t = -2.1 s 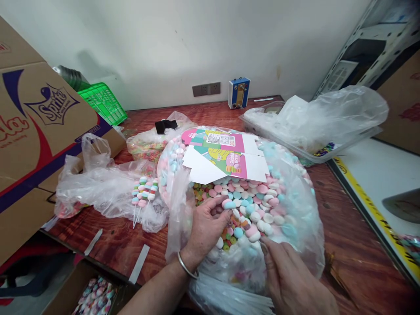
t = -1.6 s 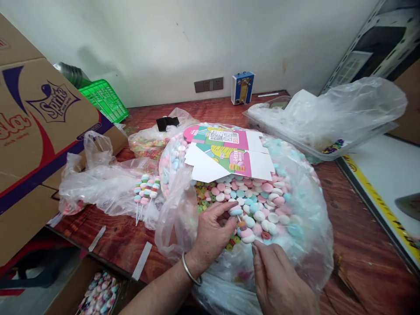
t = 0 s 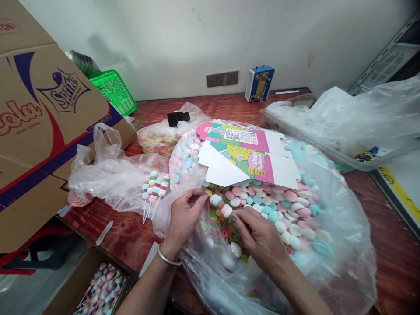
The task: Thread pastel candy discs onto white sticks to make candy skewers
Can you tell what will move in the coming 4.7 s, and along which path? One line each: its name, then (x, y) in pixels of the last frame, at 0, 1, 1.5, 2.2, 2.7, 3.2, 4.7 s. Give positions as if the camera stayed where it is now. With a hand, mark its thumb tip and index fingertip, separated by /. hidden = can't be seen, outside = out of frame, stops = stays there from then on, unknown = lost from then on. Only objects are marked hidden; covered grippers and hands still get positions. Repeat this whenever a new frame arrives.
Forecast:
candy skewer with orange gummy: (223, 207) (272, 264) (269, 260) (269, 261) (273, 263) (266, 258) (293, 215)
blue and white candy disc: (216, 200) (262, 249) (262, 246) (262, 245) (271, 252) (263, 248) (290, 208)
orange gummy ring: (206, 195) (255, 236) (260, 232) (260, 234) (272, 244) hidden (287, 201)
left hand: (206, 196)/(207, 194) (257, 237)/(252, 230) (253, 221)/(270, 230) (251, 224)/(273, 242) (259, 233)/(285, 261) (259, 226)/(272, 248) (283, 219)/(294, 216)
right hand: (236, 215)/(232, 223) (292, 300)/(277, 298) (274, 290)/(260, 265) (278, 296)/(260, 260) (273, 285)/(257, 259) (277, 287)/(260, 276) (290, 229)/(286, 225)

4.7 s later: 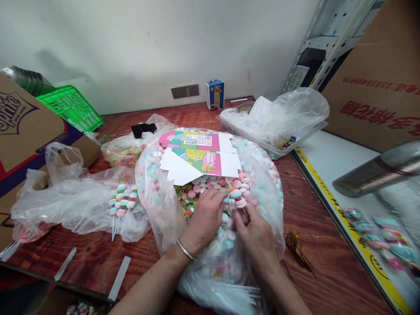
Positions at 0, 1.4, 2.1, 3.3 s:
candy skewer with orange gummy: (238, 199) (232, 210) (236, 229) (217, 228)
blue and white candy disc: (236, 193) (228, 207) (232, 224) (212, 225)
orange gummy ring: (233, 189) (223, 199) (228, 218) hidden
pale blue candy disc: hidden (213, 203) (219, 202) (208, 215)
left hand: (227, 203)/(233, 199) (231, 215)/(233, 204) (220, 208)/(218, 194) (207, 201)/(214, 211)
right hand: (235, 210)/(235, 208) (234, 219)/(232, 217) (243, 248)/(239, 254) (221, 246)/(214, 239)

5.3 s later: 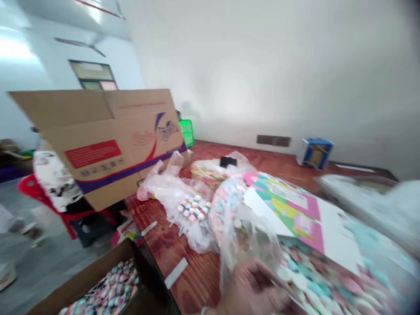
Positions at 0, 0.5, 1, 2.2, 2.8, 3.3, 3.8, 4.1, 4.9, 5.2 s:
white skewer stick: (289, 294) hidden hidden outside outside outside outside outside outside outside
pink and white candy disc: hidden hidden hidden hidden hidden outside (308, 286) (306, 282) (314, 300) outside

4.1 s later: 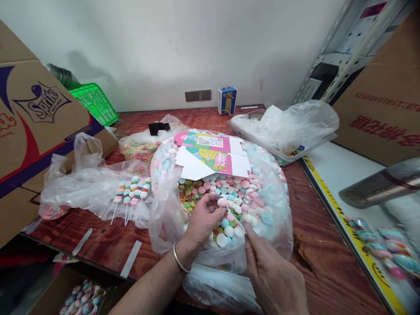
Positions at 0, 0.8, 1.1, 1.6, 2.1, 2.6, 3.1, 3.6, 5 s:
white skewer stick: (238, 220) (237, 222) (233, 224) (205, 203) (204, 203) (203, 205) (208, 210) (225, 221) (255, 207)
pink and white candy disc: (224, 202) (229, 209) (232, 223) (206, 203) (205, 203) (203, 205) (209, 210) (225, 221) (256, 207)
green gummy ring: hidden hidden hidden hidden hidden hidden (200, 203) (221, 214) (256, 199)
left hand: (229, 207)/(222, 200) (234, 213)/(232, 207) (229, 229)/(234, 216) (186, 203)/(190, 201) (192, 206)/(194, 203) (186, 201)/(188, 197) (199, 202)/(198, 201) (221, 217)/(221, 211) (229, 195)/(226, 191)
right hand: (249, 240)/(244, 221) (246, 241)/(241, 224) (239, 233)/(236, 230) (218, 214)/(214, 212) (216, 209)/(214, 214) (211, 207)/(212, 216) (214, 216)/(211, 221) (230, 234)/(223, 228) (244, 208)/(244, 204)

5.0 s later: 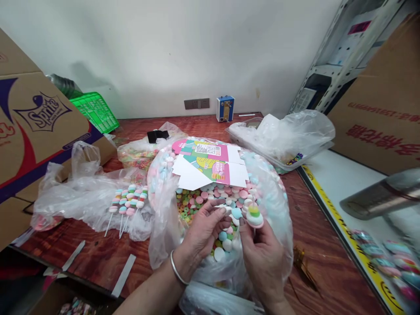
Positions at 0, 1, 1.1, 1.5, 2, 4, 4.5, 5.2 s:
white skewer stick: (254, 220) (235, 226) (234, 226) (235, 227) (232, 224) (217, 221) (213, 222) (221, 230)
pink and white candy disc: (255, 220) (241, 232) (240, 233) (239, 231) (235, 228) (219, 224) (215, 226) (225, 236)
green gummy ring: (254, 211) (235, 225) (235, 225) (233, 224) (231, 222) (215, 216) (211, 218) (219, 228)
blue and white candy disc: (221, 209) (219, 205) (219, 205) (222, 207) (227, 215) (212, 209) (208, 211) (214, 220)
left hand: (226, 207)/(224, 202) (222, 206)/(221, 199) (222, 207)/(221, 199) (224, 212)/(226, 203) (225, 222)/(231, 210) (223, 220)/(216, 210) (217, 221)/(216, 214) (224, 232)/(224, 217)
right hand: (242, 221)/(243, 216) (245, 248)/(242, 237) (245, 248)/(242, 238) (243, 245)/(239, 241) (240, 239)/(235, 240) outside outside (227, 246)/(223, 238)

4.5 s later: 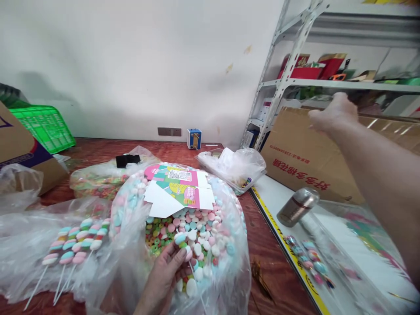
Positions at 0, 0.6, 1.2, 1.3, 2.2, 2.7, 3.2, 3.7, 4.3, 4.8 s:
white skewer stick: (185, 249) (193, 257) (184, 251) (183, 250) (179, 251) (182, 251) (189, 261) stops
pink and white candy disc: (187, 253) (196, 262) (189, 255) (187, 254) (183, 254) (186, 256) (192, 264) stops
green gummy ring: (183, 245) (191, 254) (183, 249) (182, 249) (178, 250) (181, 251) (188, 259) (184, 255) stops
blue and white candy disc: (180, 238) (186, 247) (178, 244) (177, 243) (173, 244) (177, 245) (185, 255) (179, 250) (178, 252) (183, 249)
left hand: (190, 246)/(188, 240) (196, 257)/(195, 242) (158, 232)/(159, 234) (159, 231)/(160, 234) (161, 234)/(163, 236) (171, 237)/(169, 237) (183, 244)/(190, 249) (161, 241)/(166, 239) (170, 235)/(171, 235) (176, 241)/(178, 240)
right hand: (309, 111)/(324, 109) (199, 273)/(195, 265) (194, 269)/(191, 262) (193, 267)/(190, 261) (190, 267)/(185, 265) (191, 271)/(187, 269) unknown

